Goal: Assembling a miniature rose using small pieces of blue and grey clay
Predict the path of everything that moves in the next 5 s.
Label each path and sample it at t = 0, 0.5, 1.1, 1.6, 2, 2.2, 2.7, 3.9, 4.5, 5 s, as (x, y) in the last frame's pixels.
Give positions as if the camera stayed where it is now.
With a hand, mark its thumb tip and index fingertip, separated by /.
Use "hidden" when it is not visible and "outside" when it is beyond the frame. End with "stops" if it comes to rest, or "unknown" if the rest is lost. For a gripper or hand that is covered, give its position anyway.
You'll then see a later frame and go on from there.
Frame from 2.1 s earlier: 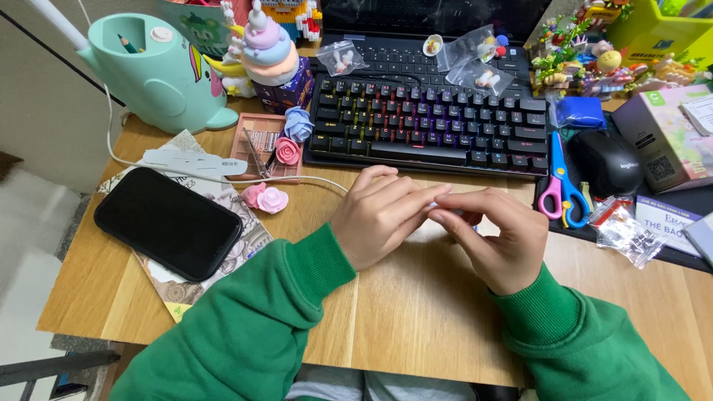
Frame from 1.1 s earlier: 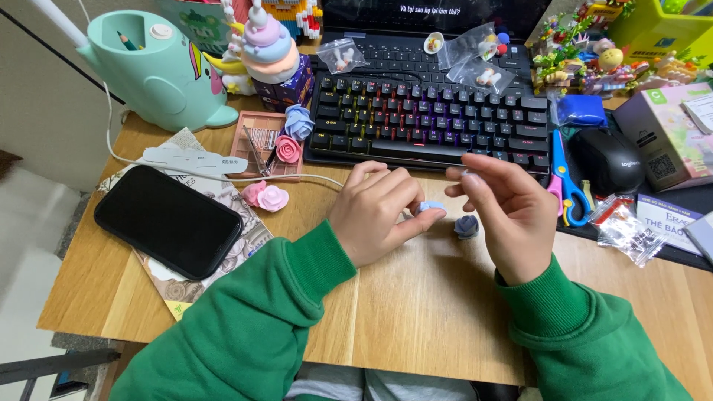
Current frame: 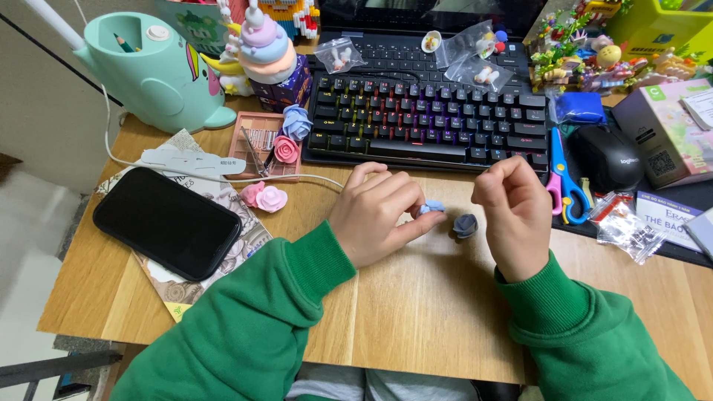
small light blue clay bit: hidden hidden hidden hidden (483, 170) (486, 175) (498, 186) hidden hidden hidden
left hand: (441, 213)/(410, 216) (441, 213)/(412, 214) (431, 224)/(408, 221) (426, 230)/(409, 225) stops
right hand: (484, 171)/(484, 191) (467, 173)/(470, 163) (466, 179)/(481, 167) (478, 172)/(489, 145) (474, 176)/(495, 149) (472, 178)/(497, 149) (468, 175)/(501, 154) (471, 177)/(502, 155) (485, 167)/(511, 149) (468, 176)/(494, 157)

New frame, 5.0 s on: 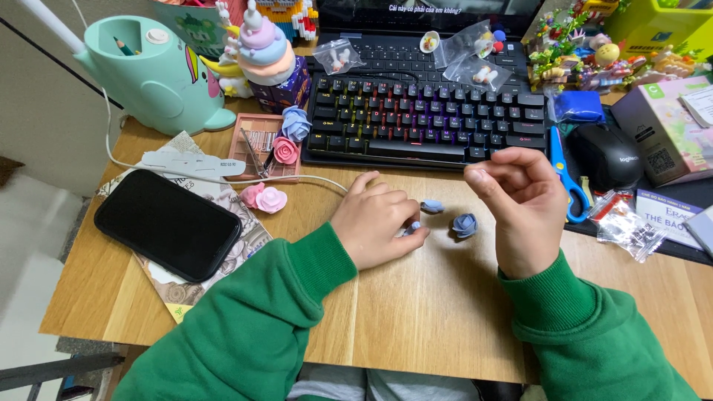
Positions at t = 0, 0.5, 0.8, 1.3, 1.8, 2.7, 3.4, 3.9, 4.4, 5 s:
small light blue clay bit: hidden hidden (482, 163) (484, 161) (501, 175) hidden hidden (498, 177) (493, 169) (487, 159)
right hand: (467, 174)/(493, 155) (501, 159)/(495, 146) (472, 169)/(482, 141) (481, 166)/(479, 141) (519, 153)/(483, 188) (507, 160)/(481, 171) (490, 163)/(474, 155) (519, 157)/(484, 197) (510, 158)/(487, 197) (488, 165)/(474, 155)

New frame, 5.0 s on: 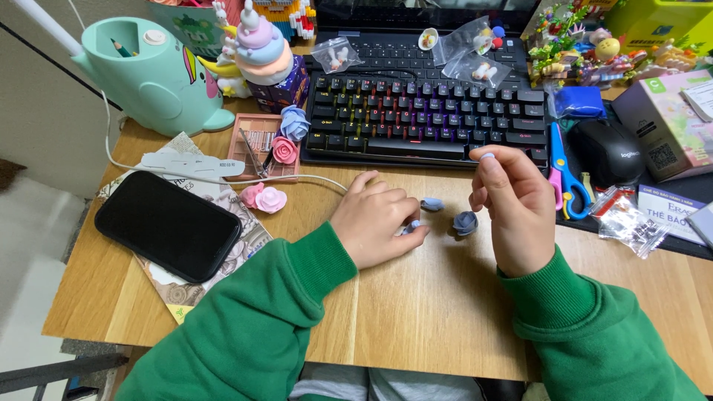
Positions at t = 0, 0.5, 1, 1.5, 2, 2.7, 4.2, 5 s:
small light blue clay bit: (487, 156) (490, 166) (476, 161) (478, 165) hidden hidden (507, 181) (475, 177)
right hand: (488, 161)/(474, 152) (505, 154)/(471, 175) (479, 166)/(466, 150) (471, 169)/(474, 152) (479, 165)/(479, 166) (490, 158)/(472, 167) (530, 149)/(497, 205) (497, 160)/(473, 167)

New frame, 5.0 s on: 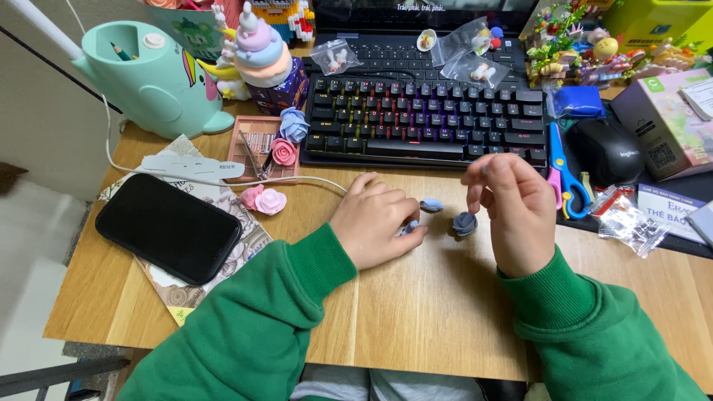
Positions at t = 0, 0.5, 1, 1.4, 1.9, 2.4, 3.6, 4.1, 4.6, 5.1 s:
small light blue clay bit: (473, 178) (455, 175) (434, 184) (436, 186) (435, 188) (434, 192) (436, 186) (437, 185) (441, 191) (464, 168)
light blue clay strip: (409, 227) (399, 181) (407, 171) (412, 178) (398, 186) (397, 191) (412, 189) (410, 188) (405, 191) (397, 194)
left hand: (425, 229)/(407, 223) (407, 168)/(397, 174) (408, 165)/(406, 161) (421, 187)/(423, 165) (415, 183)/(418, 184) (416, 184)/(419, 183) (423, 188)/(435, 180) (425, 187)/(433, 178) (426, 185)/(432, 180) (414, 193)/(422, 188)
right hand: (494, 160)/(470, 168) (460, 177)/(449, 165) (430, 191)/(427, 161) (429, 194)/(431, 161) (427, 196)/(430, 169) (425, 200)/(426, 174) (434, 192)/(437, 169) (432, 191)/(439, 165) (430, 195)/(445, 180) (457, 174)/(457, 152)

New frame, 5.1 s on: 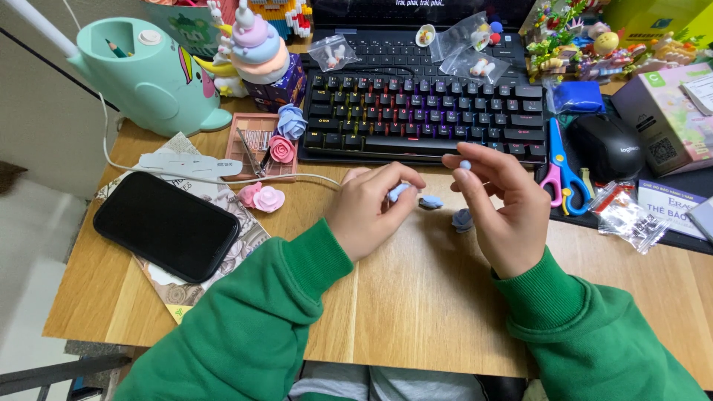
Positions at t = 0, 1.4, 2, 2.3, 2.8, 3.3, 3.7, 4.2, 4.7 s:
small light blue clay bit: (465, 165) hidden (435, 202) (434, 200) (431, 195) (429, 191) (446, 182) (443, 186) hidden
light blue clay strip: (398, 192) (396, 219) (394, 215) hidden hidden hidden hidden (397, 215) hidden
left hand: (415, 190)/(423, 186) (405, 220)/(402, 213) (431, 200)/(439, 165) (428, 198)/(438, 189) (423, 202)/(419, 204) (429, 194)/(435, 180) (435, 199)/(443, 170) (436, 206)/(438, 169) (440, 208)/(444, 178)
right hand: (458, 171)/(458, 149) (497, 162)/(478, 187) (439, 187)/(435, 192) (435, 197)/(428, 196) (443, 189)/(414, 205) (440, 195)/(426, 212) (445, 192)/(439, 187) (440, 191)/(435, 189) (438, 195)/(434, 205)

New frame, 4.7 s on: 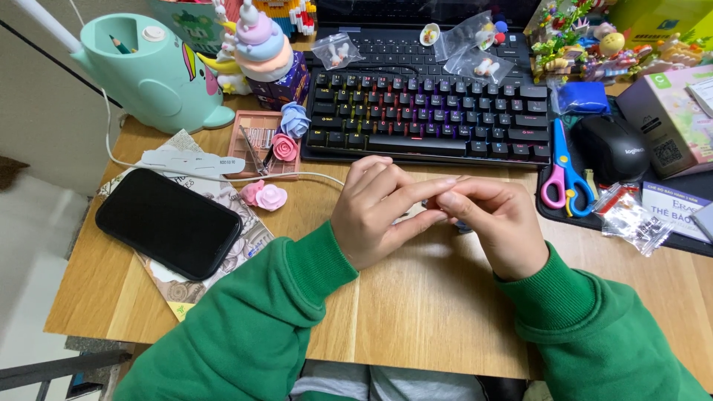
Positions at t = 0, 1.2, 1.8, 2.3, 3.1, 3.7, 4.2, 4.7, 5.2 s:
left hand: (442, 210)/(447, 180) (434, 196)/(441, 187) (432, 199)/(433, 193) (430, 197)/(435, 189) (431, 202)/(438, 195) (435, 206)/(435, 201) (434, 205)/(438, 191) (427, 196)/(433, 191) (434, 203)/(436, 194)
right hand: (441, 196)/(436, 207) (445, 188)/(441, 176) (442, 190)/(441, 183) (442, 190)/(441, 181) (442, 196)/(441, 185) (439, 199)/(436, 185) (442, 192)/(443, 180) (445, 190)/(445, 183) (440, 194)/(440, 186)

